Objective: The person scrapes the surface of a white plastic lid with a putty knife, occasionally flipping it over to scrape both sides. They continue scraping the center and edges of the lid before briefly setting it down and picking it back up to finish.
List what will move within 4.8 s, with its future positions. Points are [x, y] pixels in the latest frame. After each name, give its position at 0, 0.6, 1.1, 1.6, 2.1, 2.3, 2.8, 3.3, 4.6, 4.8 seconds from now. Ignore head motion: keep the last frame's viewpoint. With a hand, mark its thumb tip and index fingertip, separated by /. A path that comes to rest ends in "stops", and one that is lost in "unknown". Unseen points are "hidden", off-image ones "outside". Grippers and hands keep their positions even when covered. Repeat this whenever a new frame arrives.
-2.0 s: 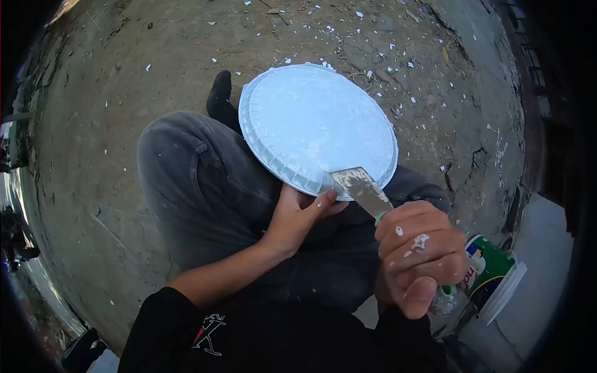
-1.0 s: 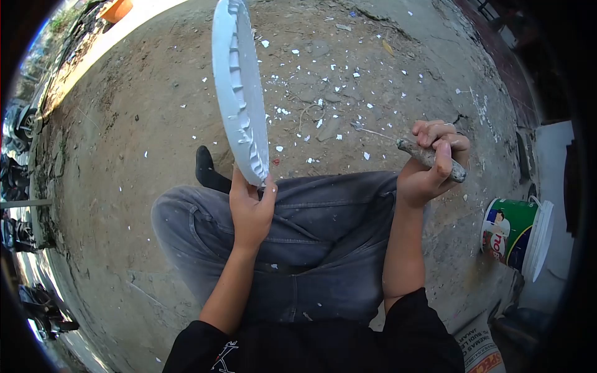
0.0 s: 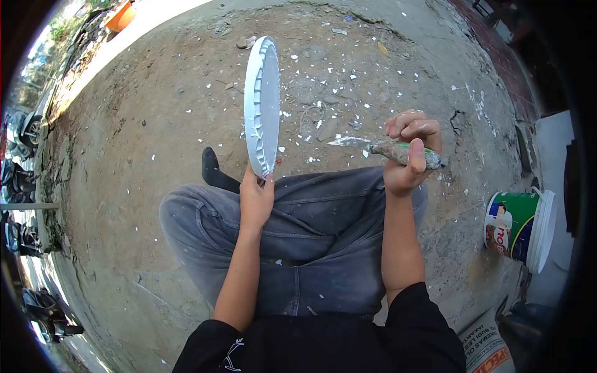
white round plastic bucket lid: [263, 106] [250, 96] [332, 136] [262, 113] [276, 101] [274, 101] [270, 136] [272, 146] [280, 150] [284, 154]
putty knife with green handle: [382, 148] [383, 147] [378, 152] [368, 139] [384, 86] [386, 86] [356, 90] [347, 102] [354, 97] [354, 98]
left hand: [271, 173]/[265, 156] [260, 172]/[254, 157] [284, 180]/[284, 165] [261, 161]/[261, 155] [277, 170]/[270, 155] [273, 170]/[268, 157] [271, 169]/[270, 158] [280, 182]/[286, 169] [276, 188]/[289, 168] [287, 187]/[295, 173]
right hand: [412, 143]/[409, 132] [410, 137]/[406, 130] [401, 129]/[399, 123] [429, 114]/[401, 114] [405, 104]/[395, 93] [399, 104]/[397, 92] [360, 123]/[363, 81] [345, 121]/[347, 97] [352, 119]/[356, 98] [354, 117]/[359, 93]

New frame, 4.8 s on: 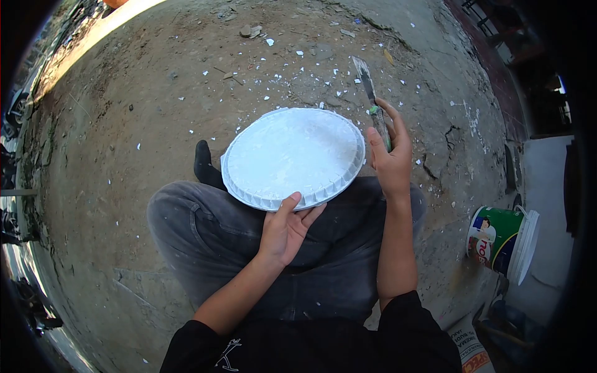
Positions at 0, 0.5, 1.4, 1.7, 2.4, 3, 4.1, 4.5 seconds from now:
white round plastic bucket lid: [293, 159] [277, 161] stops
putty knife with green handle: [374, 109] [364, 180] [344, 175] [348, 173] [352, 165] [356, 182] [341, 149] [328, 141]
left hand: [296, 195]/[301, 179] [307, 199]/[310, 187] stops
right hand: [372, 129]/[379, 104] [376, 198]/[371, 171] [351, 180]/[343, 172] [359, 178]/[350, 171] [360, 170]/[349, 160] [366, 186]/[355, 176] [350, 153]/[339, 149] [336, 148]/[327, 142]

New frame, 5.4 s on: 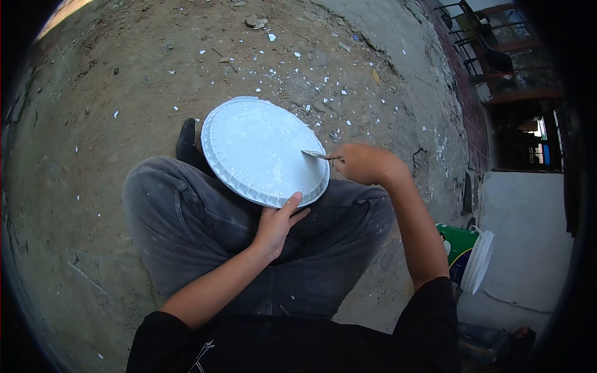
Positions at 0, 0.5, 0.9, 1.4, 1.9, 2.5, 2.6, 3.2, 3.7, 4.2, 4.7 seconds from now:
putty knife with green handle: [335, 159] [337, 161] [333, 158] [340, 169] [331, 162] [330, 160] [323, 152] [315, 139] [320, 160] [310, 146] [311, 139]
right hand: [346, 164]/[335, 161] [344, 166]/[338, 165] [340, 165]/[331, 160] [345, 174]/[335, 166] [335, 168]/[327, 162] [336, 160]/[324, 154] [332, 155]/[325, 155] [325, 145]/[318, 143] [328, 171]/[318, 161] [324, 153]/[303, 143] [326, 143]/[306, 137]

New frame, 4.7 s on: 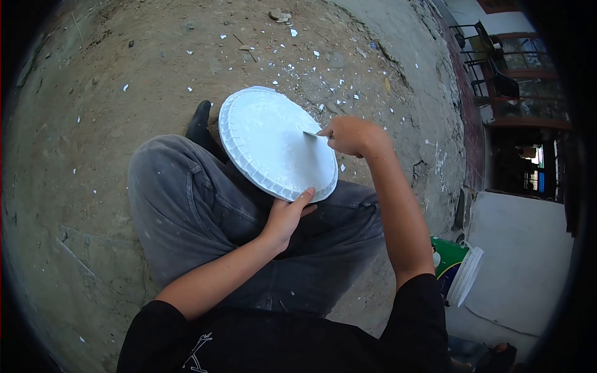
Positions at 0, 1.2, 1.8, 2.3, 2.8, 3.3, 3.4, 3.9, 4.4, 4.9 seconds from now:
putty knife with green handle: [326, 137] [319, 128] [327, 136] [322, 135] [321, 136] [326, 136] [323, 129] [325, 133] [323, 129] [313, 120]
right hand: [342, 143]/[321, 135] [331, 131]/[327, 124] [340, 143]/[336, 142] [336, 143]/[333, 140] [341, 143]/[335, 140] [338, 143]/[323, 134] [334, 142]/[321, 132] [337, 144]/[334, 139] [332, 140]/[329, 138] [320, 125]/[319, 125]

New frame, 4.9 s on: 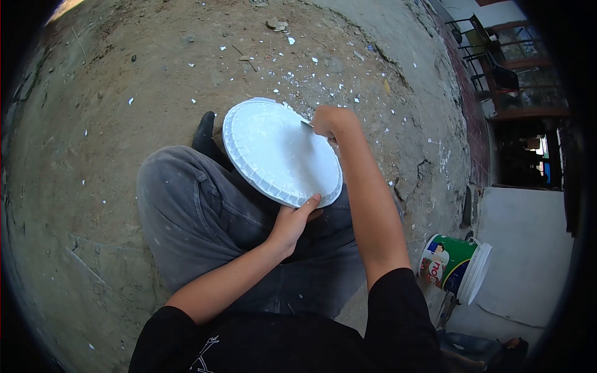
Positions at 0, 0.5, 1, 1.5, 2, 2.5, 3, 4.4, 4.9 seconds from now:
white round plastic bucket lid: [282, 153] [282, 152] [281, 155] [279, 155] [276, 158] [278, 157] [279, 157] [300, 160] [299, 159]
putty knife with green handle: [313, 126] [313, 126] [316, 130] [307, 125] [277, 144] [269, 150] [289, 151] hidden hidden
right hand: [320, 130]/[320, 130] [324, 133]/[322, 130] [327, 134]/[325, 133] [317, 134]/[316, 132] [296, 155]/[278, 148] [294, 156]/[275, 153] [304, 157]/[285, 153] [266, 137]/[265, 135] [261, 139]/[259, 137]

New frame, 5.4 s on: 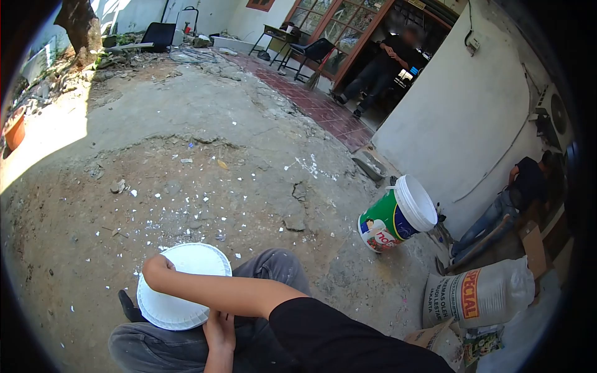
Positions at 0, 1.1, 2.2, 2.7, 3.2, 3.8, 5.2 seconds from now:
white round plastic bucket lid: [185, 286] [183, 286] [175, 286] [173, 287] [159, 290] [166, 287] [181, 285]
putty knife with green handle: hidden hidden [177, 243] [199, 231] [203, 234] [206, 233] [197, 284]
left hand: [214, 302]/[218, 297] [214, 303]/[215, 296] [210, 298]/[212, 291] [211, 300]/[210, 293] [157, 311]/[148, 300] [151, 314]/[155, 294] [202, 301]/[216, 294]
right hand: [167, 281]/[164, 278] [169, 284]/[167, 281] [181, 224]/[172, 237] [204, 238]/[198, 241] [202, 247]/[199, 232] [207, 241]/[205, 237] [193, 288]/[201, 289]

